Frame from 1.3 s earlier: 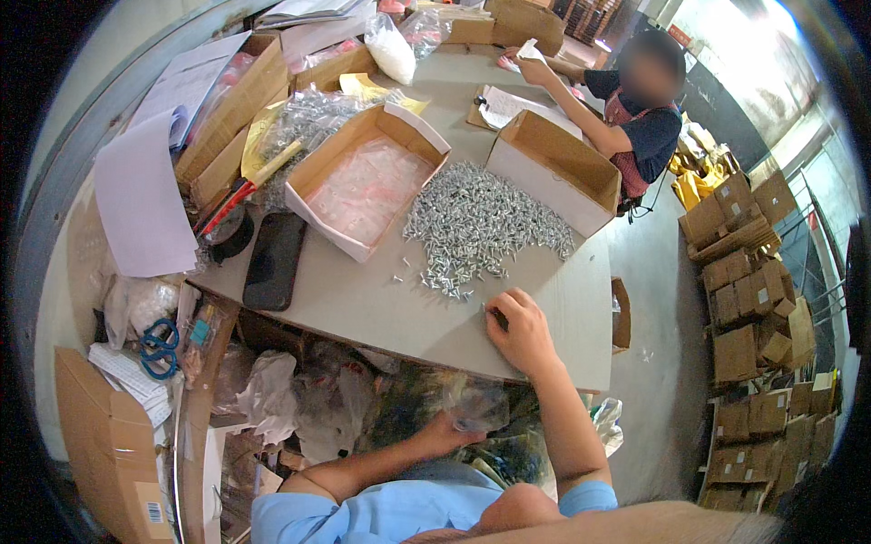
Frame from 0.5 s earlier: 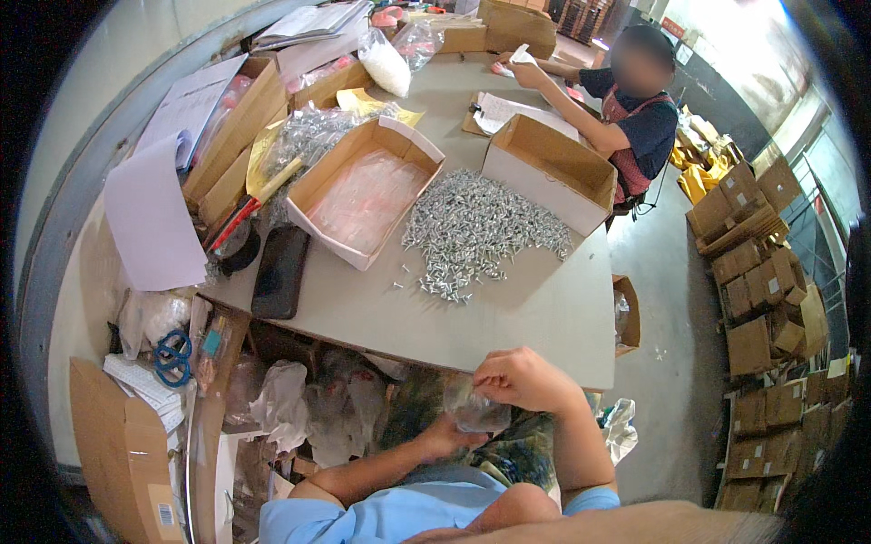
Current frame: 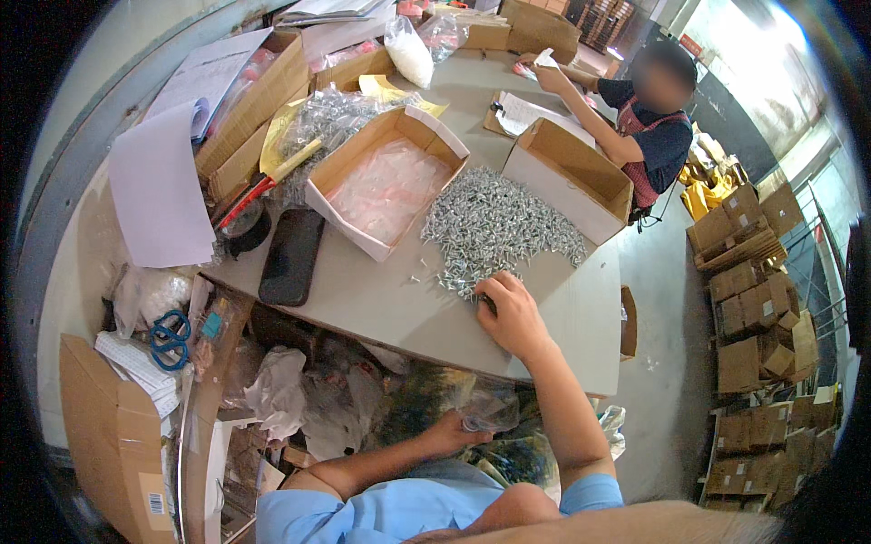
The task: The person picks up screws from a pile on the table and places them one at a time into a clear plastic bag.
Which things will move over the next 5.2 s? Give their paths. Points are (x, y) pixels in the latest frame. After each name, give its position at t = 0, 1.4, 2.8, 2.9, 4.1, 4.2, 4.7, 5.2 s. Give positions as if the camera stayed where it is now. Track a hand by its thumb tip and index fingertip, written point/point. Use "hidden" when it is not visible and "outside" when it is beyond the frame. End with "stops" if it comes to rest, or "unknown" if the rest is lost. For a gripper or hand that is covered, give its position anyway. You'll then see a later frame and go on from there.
small clear zip bag: (471, 427) (441, 409) (500, 345) (503, 343) (497, 339) (497, 343) (498, 344) (494, 336)
left hand: (493, 439)/(490, 420) (454, 440)/(468, 403) (498, 331)/(495, 328) (500, 334)/(494, 331) (492, 329)/(494, 327) (495, 333)/(494, 331) (495, 330)/(491, 329) (487, 319)/(486, 322)
right hand: (486, 304)/(480, 290) (452, 428)/(441, 413) (510, 337)/(512, 334) (509, 338)/(512, 334) (508, 337)/(515, 322) (504, 342)/(508, 328) (504, 341)/(507, 336) (511, 339)/(515, 335)

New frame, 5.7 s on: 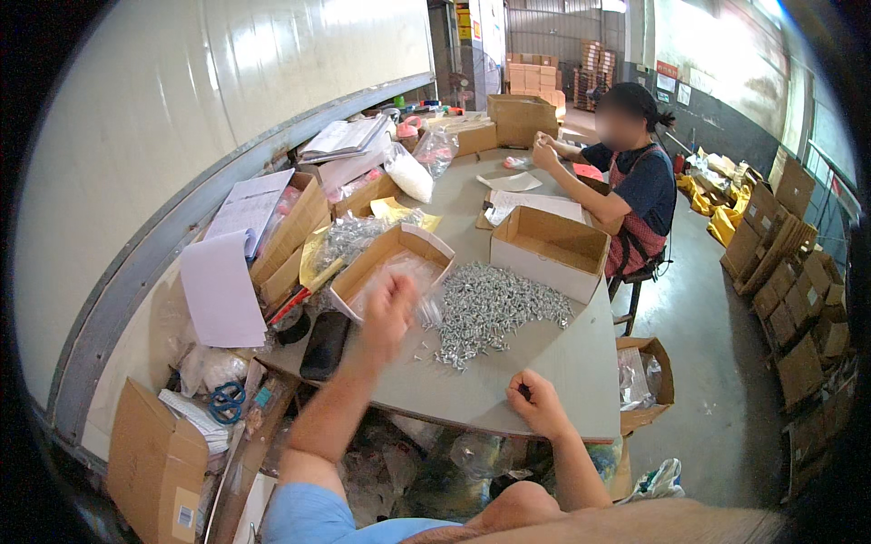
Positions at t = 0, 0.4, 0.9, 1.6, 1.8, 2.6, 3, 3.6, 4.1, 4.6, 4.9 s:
small clear zip bag: hidden hidden hidden (411, 274) (403, 275) (452, 378) (491, 405) (488, 431) (487, 424) hidden hidden
left hand: (408, 281)/(411, 287) (473, 400)/(450, 353) (433, 276)/(432, 247) (406, 270)/(406, 270) (403, 271)/(404, 271) (464, 372)/(463, 370) (493, 402)/(483, 393) (491, 405)/(487, 400) (486, 406)/(489, 392) (489, 403)/(485, 396) (482, 401)/(479, 399)
right hand: (508, 394)/(513, 392) (506, 395)/(511, 391) (505, 394)/(508, 391) (508, 394)/(512, 391) (506, 391)/(511, 388) (508, 390)/(513, 387) (503, 408)/(502, 393) (492, 439)/(485, 420) (491, 438)/(486, 417) (482, 440)/(481, 419) (480, 436)/(480, 419)

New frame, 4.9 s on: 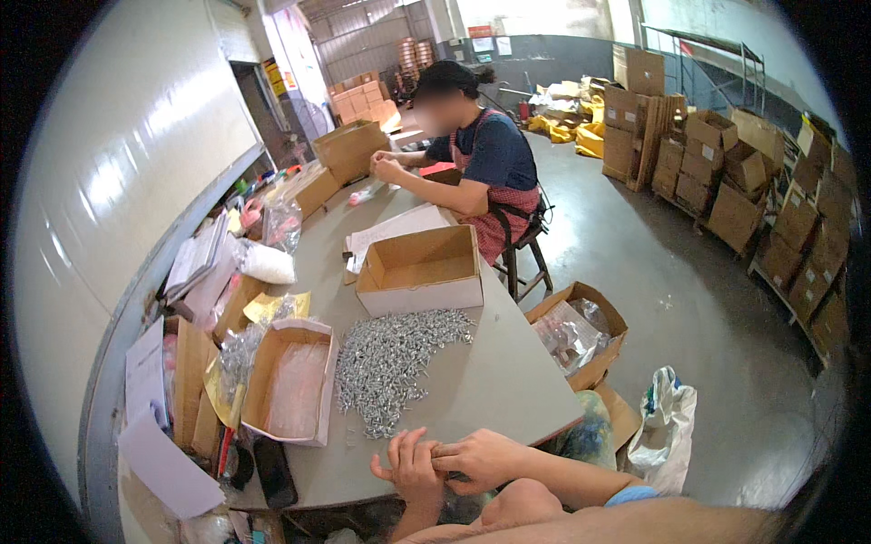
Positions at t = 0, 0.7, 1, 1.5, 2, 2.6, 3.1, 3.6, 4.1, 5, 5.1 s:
small clear zip bag: hidden hidden hidden (410, 492) (487, 514) (507, 511) (504, 514) stops
small bunch of silver screws: hidden hidden hidden hidden hidden hidden (457, 432) (464, 422) (470, 423) stops
left hand: (436, 448)/(433, 447) (442, 446)/(439, 441) (449, 449)/(447, 447) (434, 479)/(416, 486) (493, 520)/(485, 519) (522, 513)/(522, 497) (522, 514)/(521, 503) (519, 515)/(516, 503) stops
right hand: (452, 482)/(443, 467) (457, 482)/(450, 467) (468, 477)/(455, 463) (486, 421)/(471, 403) (392, 420)/(388, 380) (442, 471)/(431, 418) (489, 434)/(467, 409) (476, 432)/(458, 407) (480, 432)/(468, 414) (476, 429)/(469, 421) (478, 433)/(472, 425)

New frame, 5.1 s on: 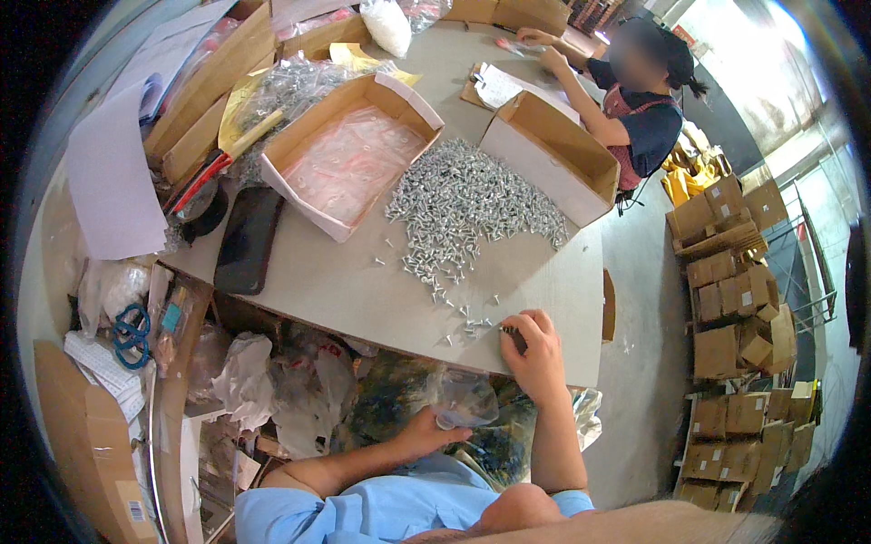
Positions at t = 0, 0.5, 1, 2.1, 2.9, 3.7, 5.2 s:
small clear zip bag: (449, 420) (450, 422) (451, 423) (455, 424) (454, 425) (409, 418) hidden
small bunch of silver screws: (509, 329) (493, 319) (491, 382) hidden hidden hidden hidden
left hand: (469, 434)/(466, 416) (470, 433)/(469, 422) (469, 435)/(469, 419) (471, 438)/(473, 417) (470, 437)/(472, 417) (415, 442)/(419, 418) (378, 192)/(362, 184)
right hand: (507, 338)/(509, 326) (498, 329)/(496, 311) (480, 383)/(479, 374) (461, 320)/(465, 313) (450, 330)/(459, 322) (436, 430)/(427, 416) (443, 341)/(441, 309)

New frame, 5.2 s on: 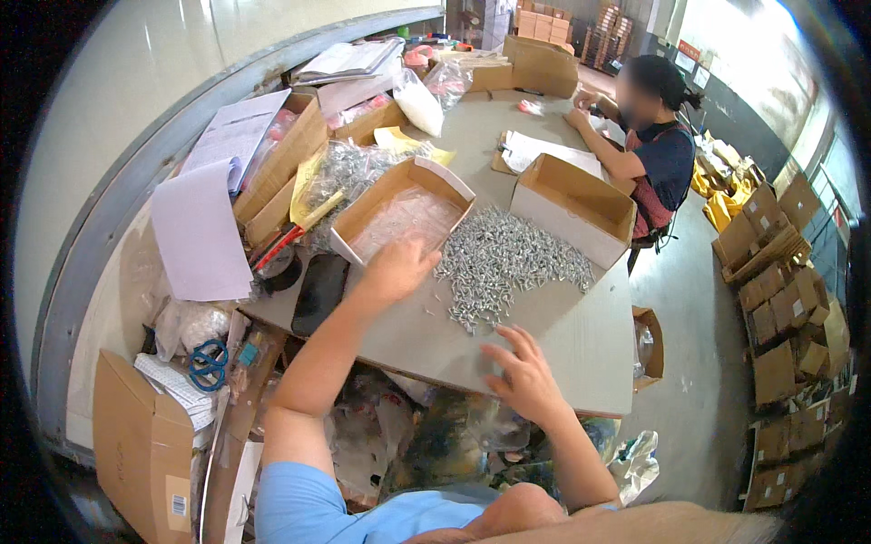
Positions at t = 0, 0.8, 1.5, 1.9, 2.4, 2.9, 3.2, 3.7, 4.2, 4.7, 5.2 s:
small clear zip bag: hidden (445, 353) (442, 433) (475, 456) (491, 452) stops
small bunch of silver screws: hidden (542, 352) (540, 362) (536, 366) (546, 373) (536, 403) hidden hidden hidden hidden hidden
left hand: (431, 255)/(418, 249) (446, 351)/(441, 347) (450, 430)/(448, 432) (480, 465)/(478, 460) (506, 466)/(511, 441) (510, 464)/(514, 449) stops
right hand: (489, 377)/(487, 349) (520, 368)/(554, 329) (537, 379)/(547, 354) (534, 374)/(544, 359) (545, 375)/(543, 362) (527, 394)/(525, 383) (528, 360)/(527, 349) (527, 345)/(528, 336) (525, 389)/(525, 384) (532, 321)/(540, 318) (544, 324)/(547, 318)

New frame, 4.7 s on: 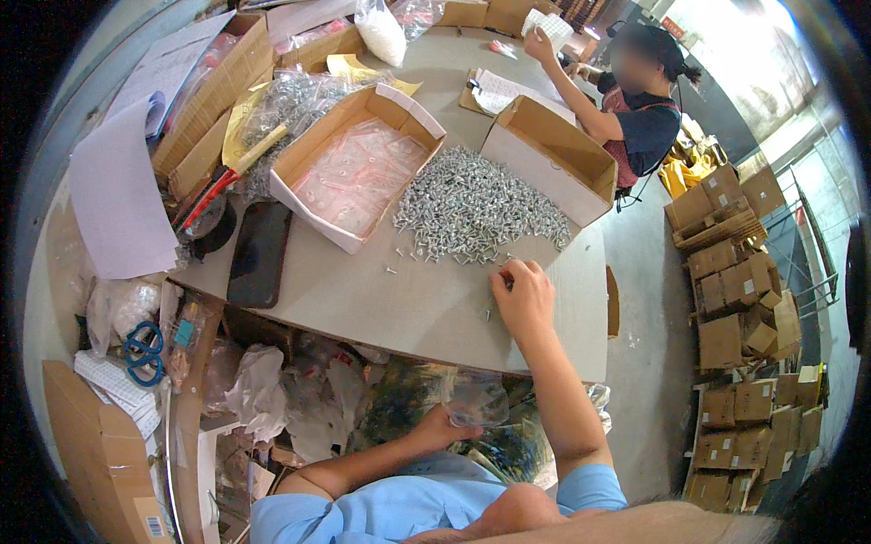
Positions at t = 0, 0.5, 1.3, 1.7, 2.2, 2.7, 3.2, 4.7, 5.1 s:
small clear zip bag: (460, 419) (462, 418) (459, 415) (457, 418) (443, 415) (417, 434) (455, 420) hidden hidden
small clear zip bag: hidden hidden hidden hidden hidden hidden hidden (406, 170) (404, 403)
small bunch of silver screws: hidden hidden hidden hidden hidden hidden hidden (482, 292) (489, 333)
left hand: (482, 432)/(476, 418) (483, 433)/(477, 415) (479, 431)/(475, 415) (476, 430)/(471, 416) (468, 427)/(461, 406) (433, 456)/(437, 424) (454, 412)/(449, 407) (406, 152)/(406, 148) (410, 382)/(408, 379)
right hand: (498, 279)/(506, 276) (512, 284)/(515, 276) (514, 297)/(518, 274) (505, 350)/(505, 337) (504, 366)/(504, 359) (440, 453)/(435, 441) (464, 422)/(465, 411) (458, 317)/(483, 269) (495, 362)/(512, 305)

